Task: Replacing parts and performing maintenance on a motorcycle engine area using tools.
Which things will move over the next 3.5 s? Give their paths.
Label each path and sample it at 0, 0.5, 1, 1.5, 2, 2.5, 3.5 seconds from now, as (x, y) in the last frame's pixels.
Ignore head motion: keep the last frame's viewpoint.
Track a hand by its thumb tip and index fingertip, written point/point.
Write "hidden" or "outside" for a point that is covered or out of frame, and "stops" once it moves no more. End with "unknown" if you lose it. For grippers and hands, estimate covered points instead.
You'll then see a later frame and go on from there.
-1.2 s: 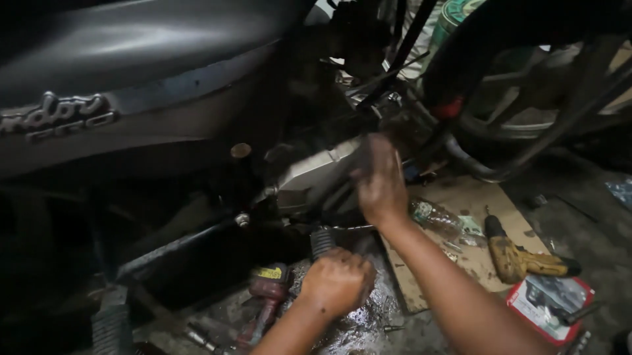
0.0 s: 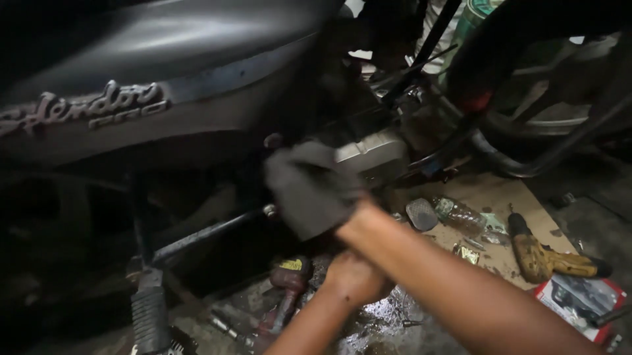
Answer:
dark grey cleaning rag: (309, 189) (310, 171) (400, 191) (335, 207) (302, 245) (306, 214) (276, 222)
left hand: (388, 275)/(383, 268) (389, 273)/(382, 265) (388, 273)/(378, 269) (389, 272)/(382, 264) (336, 257)/(313, 241) (293, 208)/(284, 203) (262, 212)/(250, 208)
right hand: (318, 158)/(302, 168) (311, 189)/(324, 146) (426, 200)/(413, 198) (359, 215)/(348, 208) (364, 288)/(339, 239) (412, 294)/(385, 266) (512, 224)/(504, 215)

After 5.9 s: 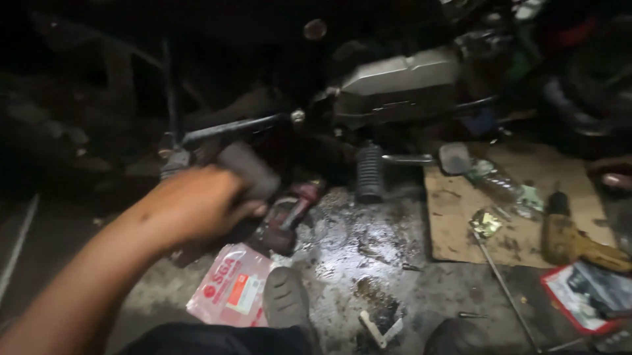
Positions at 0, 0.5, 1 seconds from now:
dark grey cleaning rag: (247, 173) (407, 272) (412, 307)
left hand: (262, 211)/(244, 197) (410, 292)/(405, 301) (362, 330)/(370, 315)

